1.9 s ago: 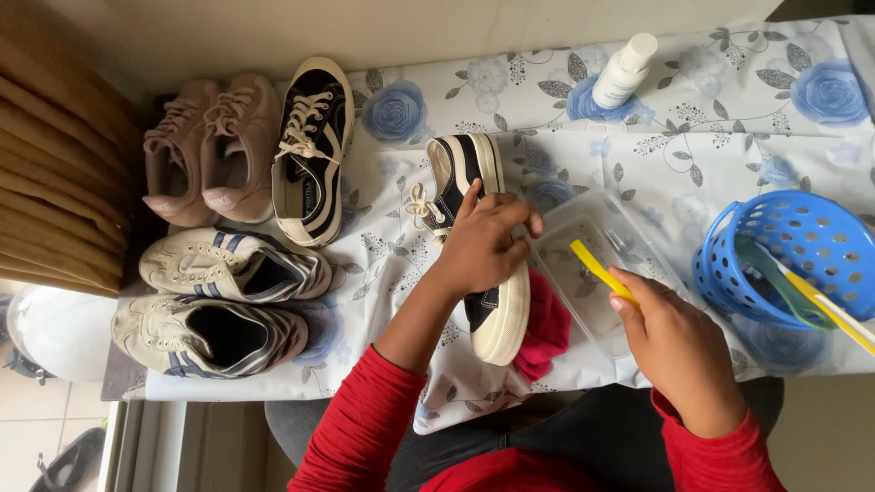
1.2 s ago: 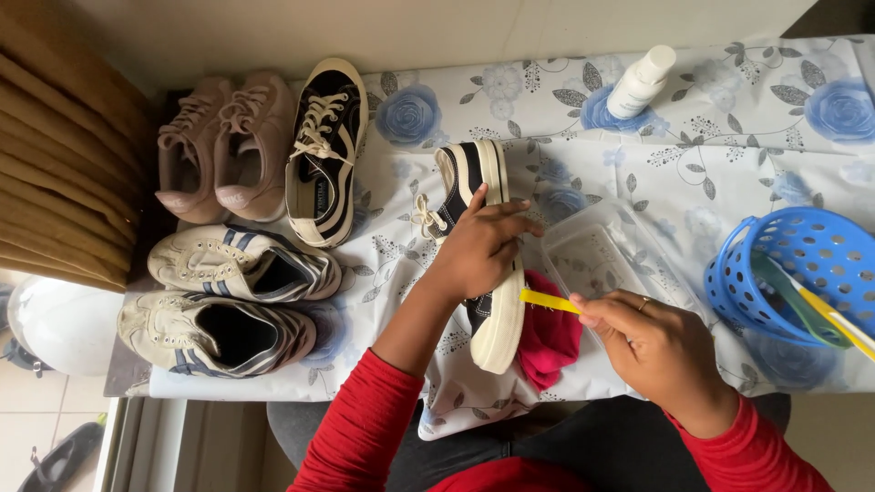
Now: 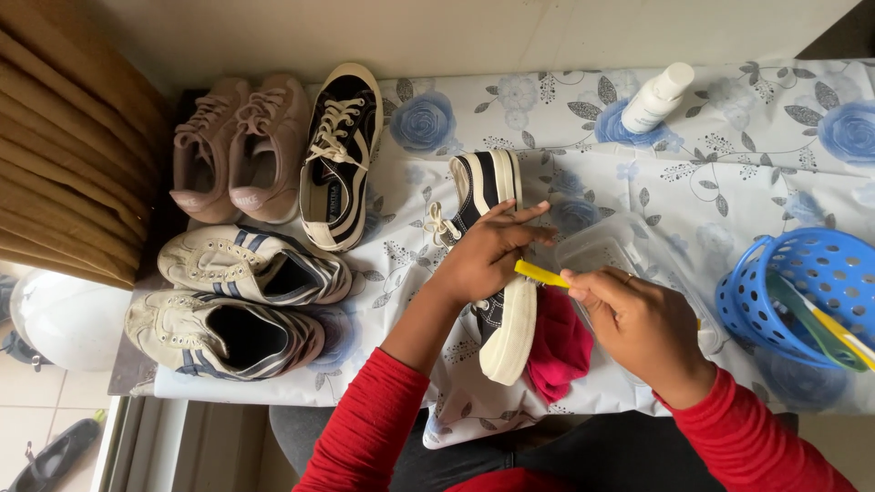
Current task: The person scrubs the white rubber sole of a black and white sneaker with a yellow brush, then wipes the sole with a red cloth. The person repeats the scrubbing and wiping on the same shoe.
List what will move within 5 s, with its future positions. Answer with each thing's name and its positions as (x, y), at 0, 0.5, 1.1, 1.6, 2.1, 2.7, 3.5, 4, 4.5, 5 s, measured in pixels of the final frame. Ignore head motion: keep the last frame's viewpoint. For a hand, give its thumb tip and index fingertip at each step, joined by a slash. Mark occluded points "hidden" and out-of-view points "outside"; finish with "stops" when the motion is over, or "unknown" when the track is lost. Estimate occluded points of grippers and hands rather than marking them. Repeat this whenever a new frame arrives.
yellow brush: (604, 294) (594, 306) (605, 292) (599, 305) (599, 303) (592, 315) (590, 313) (589, 312) (581, 326) (609, 304)
right hand: (577, 289)/(575, 294) (567, 303)/(565, 311) (578, 286)/(580, 296) (575, 300)/(573, 301) (576, 300)/(579, 307) (565, 312)/(567, 316) (561, 313)/(561, 308) (564, 313)/(554, 304) (551, 326)/(549, 323) (582, 300)/(582, 295)

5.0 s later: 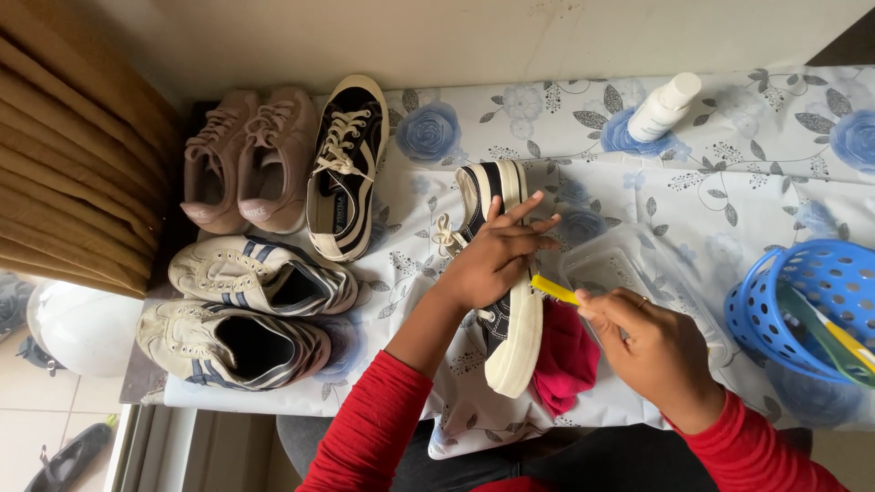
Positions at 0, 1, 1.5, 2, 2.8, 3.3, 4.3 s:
yellow brush: (614, 317) (616, 344) (613, 339) (614, 369) (607, 376) (618, 327) (617, 371)
right hand: (587, 312)/(586, 307) (585, 342)/(581, 333) (579, 334)/(582, 333) (587, 371)/(568, 350) (573, 373)/(560, 356) (574, 320)/(594, 333) (580, 370)/(570, 358)

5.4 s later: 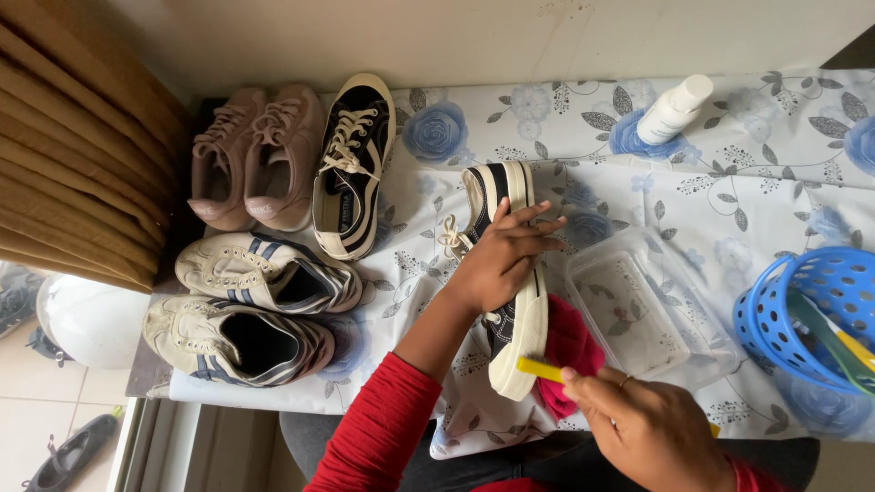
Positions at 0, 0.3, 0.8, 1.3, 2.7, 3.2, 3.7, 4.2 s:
yellow brush: (615, 395) (633, 345) (633, 361) (625, 356) (624, 350) (623, 353) (613, 358) (613, 375)
right hand: (579, 394)/(569, 377) (595, 341)/(598, 327) (594, 359)/(593, 349) (586, 355)/(580, 335) (588, 348)/(582, 325) (586, 351)/(583, 332) (572, 360)/(568, 336) (574, 376)/(569, 361)

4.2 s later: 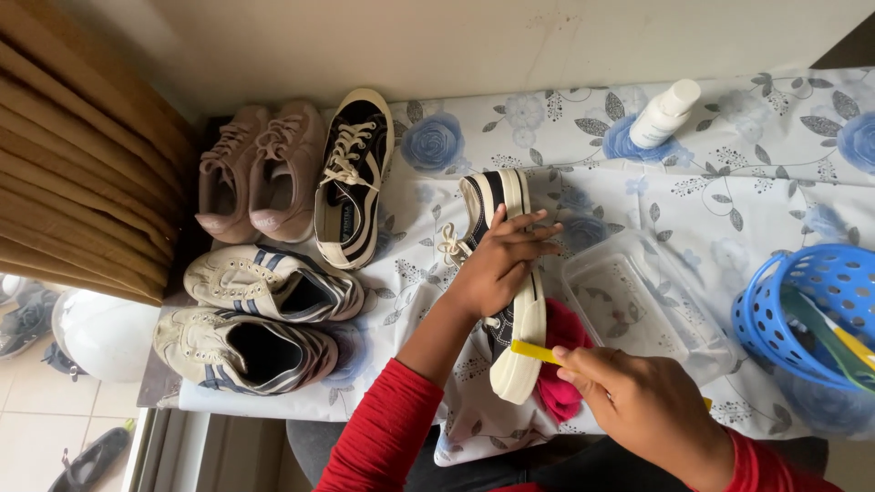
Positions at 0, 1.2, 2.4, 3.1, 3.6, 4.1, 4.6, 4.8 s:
yellow brush: (608, 374) (624, 325) (609, 369) (626, 344) (634, 345) (673, 340) stops
right hand: (570, 376)/(565, 362) (589, 320)/(590, 309) (575, 374)/(556, 349) (587, 341)/(588, 334) (601, 345)/(599, 323) (647, 334)/(637, 313) (564, 378)/(579, 389) (576, 382)/(575, 397)

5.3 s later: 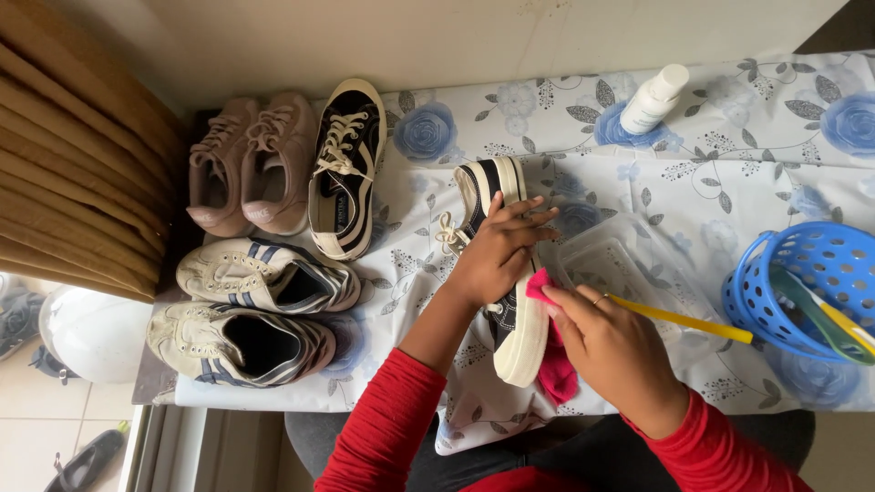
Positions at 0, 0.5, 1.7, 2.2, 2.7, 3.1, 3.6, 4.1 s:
yellow brush: (664, 314) (664, 314) (664, 314) (665, 315) (647, 323) (642, 331) (650, 322) (646, 331)
red cloth: (554, 338) (549, 343) (568, 353) (578, 350) stops
right hand: (557, 311)/(541, 287) (562, 322)/(537, 301) (591, 364)/(574, 348) (660, 317)/(647, 282) (639, 333)/(627, 304) (632, 343)/(621, 308) (637, 336)/(635, 296) (640, 343)/(626, 308)

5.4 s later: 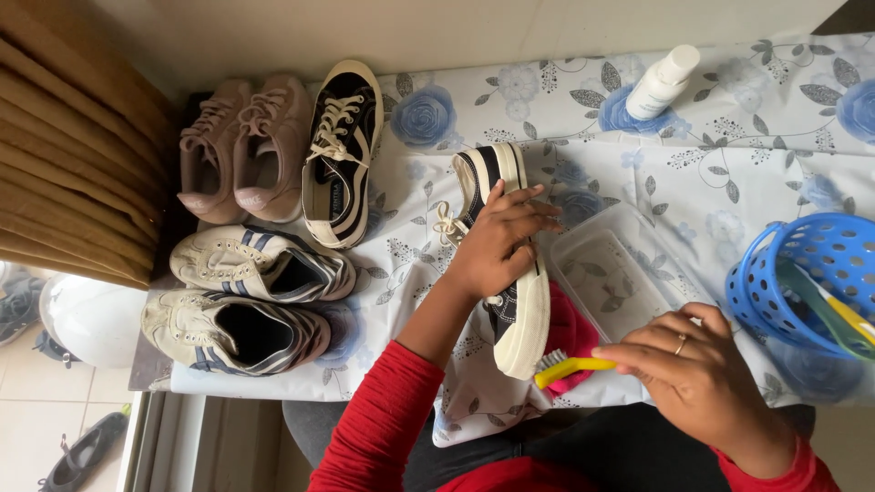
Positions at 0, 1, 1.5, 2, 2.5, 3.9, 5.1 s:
yellow brush: (622, 364) (573, 303) (560, 312) (582, 271) (587, 249) (562, 288) (555, 311)
right hand: (623, 353)/(597, 350) (541, 338)/(568, 329) (528, 348)/(554, 336) (550, 319)/(578, 290) (552, 303)/(588, 263) (533, 347)/(565, 305) (526, 371)/(556, 328)

